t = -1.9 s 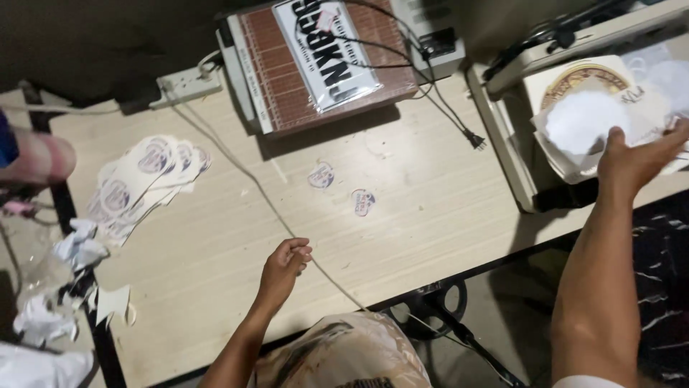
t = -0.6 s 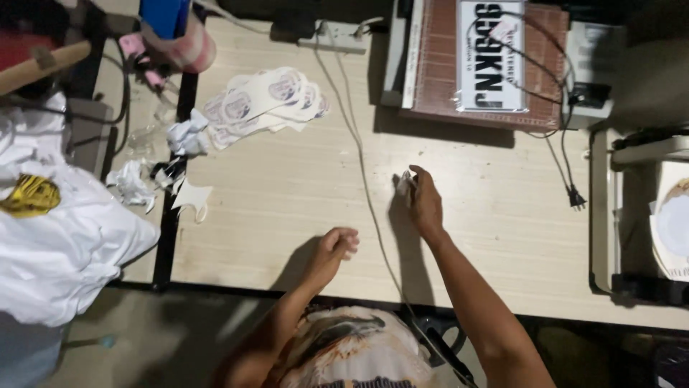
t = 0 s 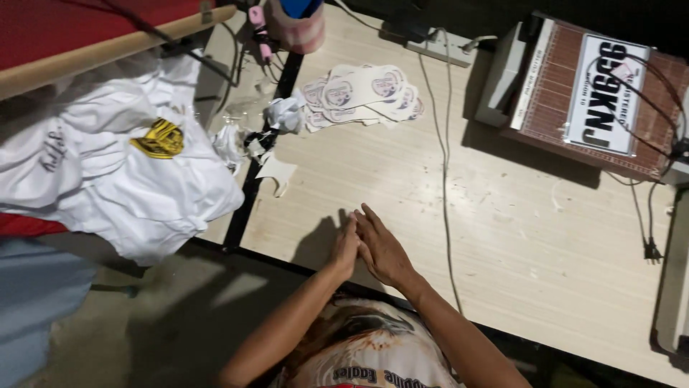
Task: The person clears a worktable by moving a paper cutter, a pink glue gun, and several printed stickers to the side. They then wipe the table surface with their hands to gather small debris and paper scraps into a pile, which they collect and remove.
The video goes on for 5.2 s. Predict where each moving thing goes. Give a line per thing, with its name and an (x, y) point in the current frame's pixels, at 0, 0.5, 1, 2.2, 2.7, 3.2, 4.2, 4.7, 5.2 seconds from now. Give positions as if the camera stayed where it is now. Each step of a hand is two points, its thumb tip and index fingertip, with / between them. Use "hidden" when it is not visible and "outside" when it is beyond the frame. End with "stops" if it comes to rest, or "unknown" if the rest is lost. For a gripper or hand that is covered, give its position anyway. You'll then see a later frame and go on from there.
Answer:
grey power cord: (446, 199) (446, 199) (446, 199) (379, 191) (377, 189) (372, 187) (386, 193) (385, 199) (382, 194)
left hand: (349, 218)/(360, 224) (283, 161)/(278, 154) (293, 129)/(298, 109) (368, 218)/(375, 213) (373, 221)/(373, 216) (372, 215)/(371, 212) (383, 224)/(382, 220) (383, 230)/(383, 222) (382, 229)/(382, 215)
right hand: (357, 242)/(357, 212) (369, 256)/(377, 228) (385, 273)/(400, 249) (390, 236)/(396, 211) (405, 217)/(413, 196) (426, 188)/(441, 172) (427, 236)/(441, 216) (471, 215)/(482, 214) (470, 206)/(473, 213)

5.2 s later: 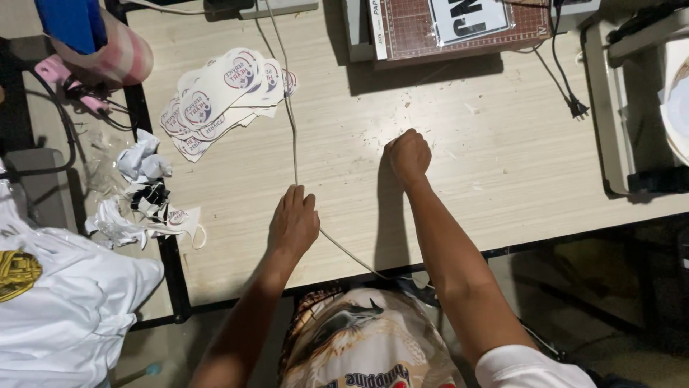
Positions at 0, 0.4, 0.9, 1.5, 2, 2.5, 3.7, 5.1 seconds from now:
grey power cord: (296, 179) (298, 179) (306, 164) stops
left hand: (316, 213)/(310, 198) (316, 214)/(310, 196) (327, 198)/(320, 184) stops
right hand: (398, 141)/(404, 146) (404, 143)/(409, 144) (412, 144)/(393, 133) (390, 144)/(385, 136) (407, 151)/(405, 148) (400, 146)/(387, 136) (410, 122)/(409, 123) (402, 130)/(401, 131)

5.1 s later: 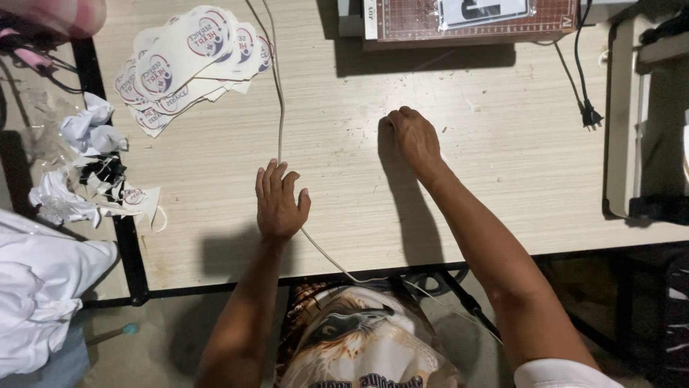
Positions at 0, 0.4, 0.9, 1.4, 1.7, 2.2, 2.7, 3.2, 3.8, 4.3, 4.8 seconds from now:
right hand: (394, 122)/(393, 123) (393, 122)/(394, 124) (394, 124)/(394, 128) (412, 130)/(417, 142) (399, 128)/(395, 126) (397, 130)/(393, 131) (392, 136)/(388, 141) (391, 140)/(388, 145) (384, 147)/(384, 148) (383, 152)/(383, 150) (383, 167)/(392, 164)

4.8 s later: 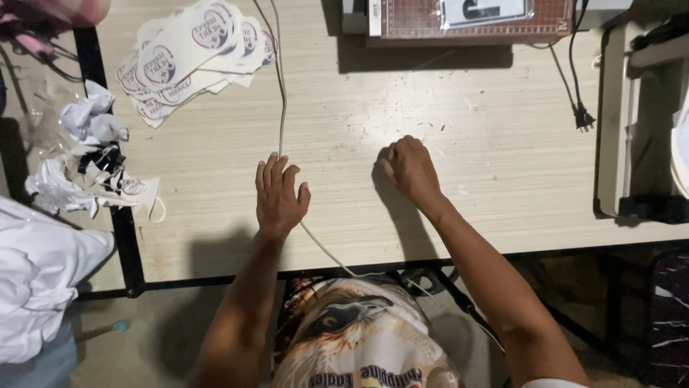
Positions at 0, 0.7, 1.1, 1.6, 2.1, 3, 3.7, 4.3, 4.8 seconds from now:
right hand: (384, 164)/(393, 161) (384, 187)/(380, 181) (443, 186)/(443, 189) (358, 216)/(353, 209) (471, 316)/(474, 309) (436, 252)/(434, 245) (496, 173)/(503, 171) (481, 189)/(486, 182) (399, 226)/(406, 191)

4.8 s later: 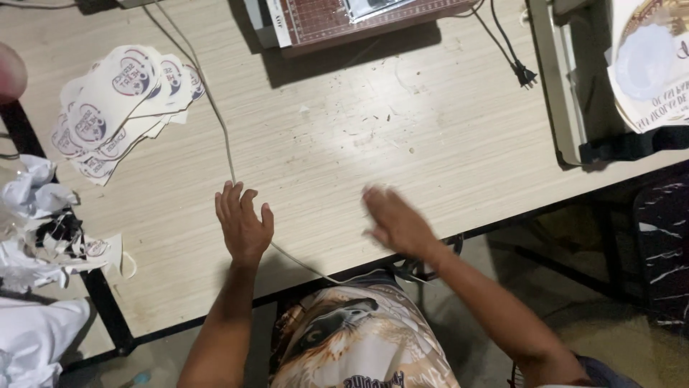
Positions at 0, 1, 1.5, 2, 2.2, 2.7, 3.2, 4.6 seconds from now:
grey power cord: (234, 177) (234, 177) (232, 179) (226, 188) (225, 188) (224, 187) (224, 188) (227, 196)
left hand: (265, 204)/(253, 192) (258, 203)/(251, 191) (244, 211)/(246, 191) (234, 213)/(231, 193) (232, 213)/(230, 194) (230, 212)/(229, 193) (231, 213)/(228, 195) (282, 191)/(278, 187)
right hand: (365, 226)/(364, 190) (332, 197)/(340, 178) (307, 193)/(314, 159) (302, 188)/(297, 166) (295, 189)/(289, 180) (303, 178)/(302, 174) (304, 184)/(297, 174) (366, 181)/(376, 169)

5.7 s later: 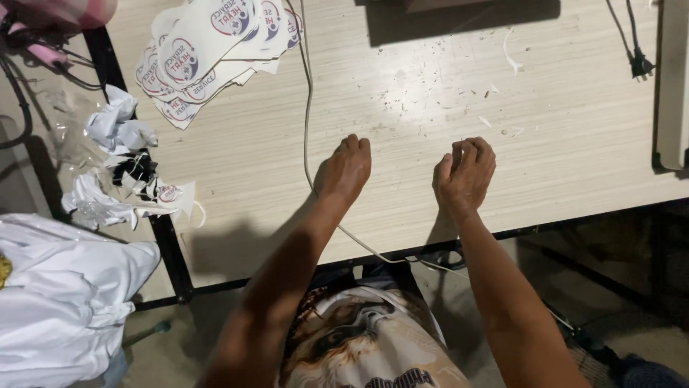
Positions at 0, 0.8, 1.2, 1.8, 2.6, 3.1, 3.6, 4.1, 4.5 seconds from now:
left hand: (354, 155)/(355, 151) (354, 152)/(354, 153) (353, 147)/(352, 148) (366, 149)/(360, 137) (362, 136)/(361, 142) (353, 131)/(344, 137) (367, 144)/(368, 141) (382, 145)/(368, 151) (377, 150)/(384, 149)

